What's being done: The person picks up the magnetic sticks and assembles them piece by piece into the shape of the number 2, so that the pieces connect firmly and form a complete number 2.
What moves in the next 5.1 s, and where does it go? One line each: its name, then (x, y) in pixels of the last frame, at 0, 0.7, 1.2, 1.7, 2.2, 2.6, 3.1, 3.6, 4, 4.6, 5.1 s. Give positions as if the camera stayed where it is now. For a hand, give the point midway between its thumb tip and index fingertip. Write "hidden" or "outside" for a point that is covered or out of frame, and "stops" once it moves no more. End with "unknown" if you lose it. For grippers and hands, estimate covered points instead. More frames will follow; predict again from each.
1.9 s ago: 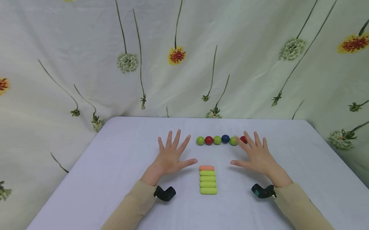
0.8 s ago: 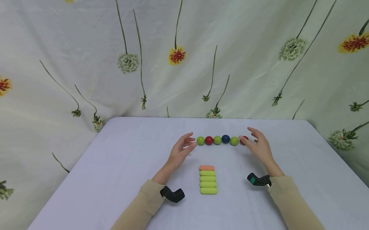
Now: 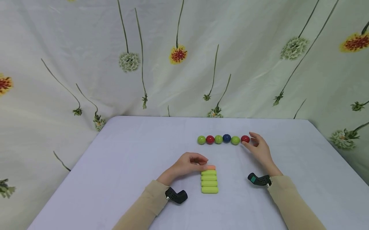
orange magnetic stick: (209, 167) (209, 165) (209, 159) (214, 154) (213, 151) (213, 151) (213, 151) stops
red magnetic ball: (245, 139) (245, 139) (246, 139) (246, 139) (237, 140) (231, 147) (228, 151) (227, 152) stops
left hand: (200, 164) (199, 163) (200, 158) (205, 152) stops
right hand: (239, 137) (238, 138) (239, 138) (238, 137) (228, 139) (222, 145) (219, 151) (218, 152) stops

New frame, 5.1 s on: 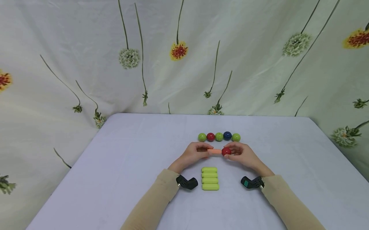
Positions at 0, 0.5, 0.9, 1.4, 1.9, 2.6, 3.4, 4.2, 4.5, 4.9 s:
left hand: (205, 150) (205, 150) (205, 150) (205, 150) (205, 149) (199, 142) (194, 135) (196, 138) (196, 141) (196, 143)

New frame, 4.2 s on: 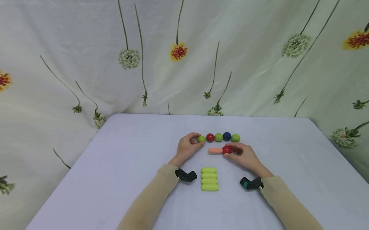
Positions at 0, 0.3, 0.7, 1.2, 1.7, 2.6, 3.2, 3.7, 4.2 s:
green magnetic ball: (201, 139) (202, 142) (202, 144) (202, 148) stops
left hand: (195, 139) (195, 141) (195, 144) (197, 148) stops

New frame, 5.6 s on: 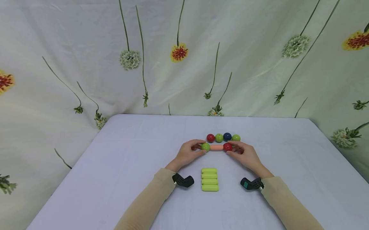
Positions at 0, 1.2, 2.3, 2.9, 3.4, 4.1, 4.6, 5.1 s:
yellow-green magnetic stick: (209, 171) (209, 171) (209, 171) (209, 169) (210, 169) (211, 167) (216, 163) (222, 160)
right hand: (220, 147) (214, 146) (201, 166) (200, 167) (200, 167) (202, 166) (207, 160) (214, 156)

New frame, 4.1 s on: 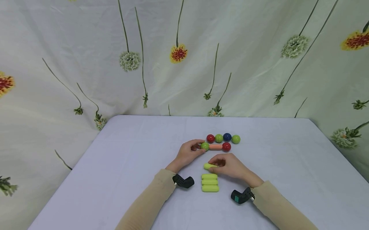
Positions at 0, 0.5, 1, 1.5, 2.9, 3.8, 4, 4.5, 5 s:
yellow-green magnetic stick: (211, 167) (216, 163) (222, 161) (227, 159) (230, 157) stops
right hand: (202, 167) (207, 160) (213, 156) (218, 156) (222, 153) stops

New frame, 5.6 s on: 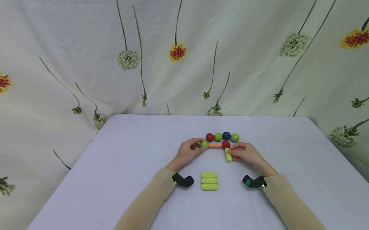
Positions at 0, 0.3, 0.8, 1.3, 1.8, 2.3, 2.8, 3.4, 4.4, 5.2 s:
left hand: (197, 144) (197, 144) (197, 144) (198, 143) (198, 142) (198, 142) (198, 142) (200, 137) (204, 135) (200, 131)

